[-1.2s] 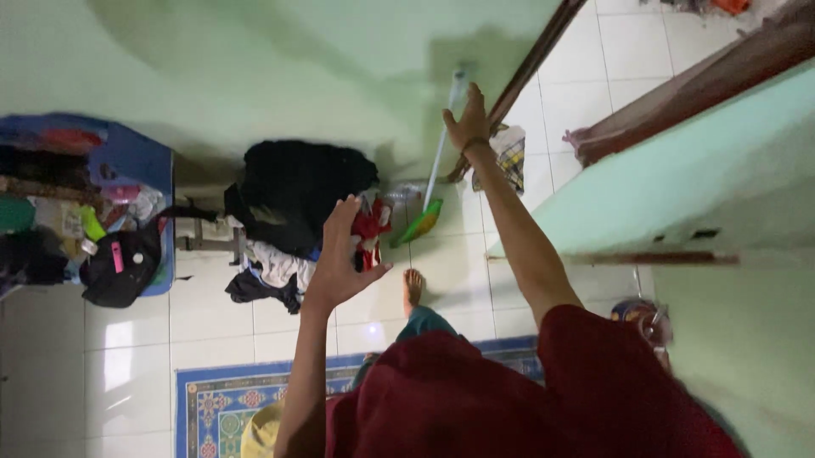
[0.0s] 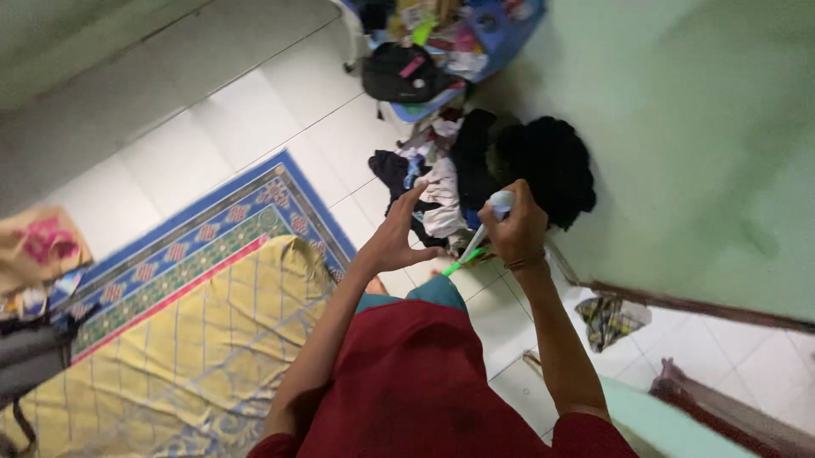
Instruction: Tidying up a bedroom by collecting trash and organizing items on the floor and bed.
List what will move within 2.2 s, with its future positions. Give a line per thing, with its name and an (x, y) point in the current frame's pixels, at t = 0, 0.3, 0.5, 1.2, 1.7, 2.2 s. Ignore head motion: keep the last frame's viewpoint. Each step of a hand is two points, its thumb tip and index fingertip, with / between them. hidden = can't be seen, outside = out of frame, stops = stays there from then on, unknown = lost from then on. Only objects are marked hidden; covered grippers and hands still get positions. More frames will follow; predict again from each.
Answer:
green broom with pale blue handle: (476, 239) (451, 221) (433, 210) (278, 98) outside outside
left hand: (443, 253)/(429, 183) (415, 236)/(390, 170) (415, 217)/(392, 152) (317, 141)/(317, 132) (275, 42)/(284, 17) (317, 1)/outside
right hand: (487, 204)/(506, 197) (477, 175)/(498, 175) (443, 166)/(464, 166) (274, 95)/(292, 78) outside outside

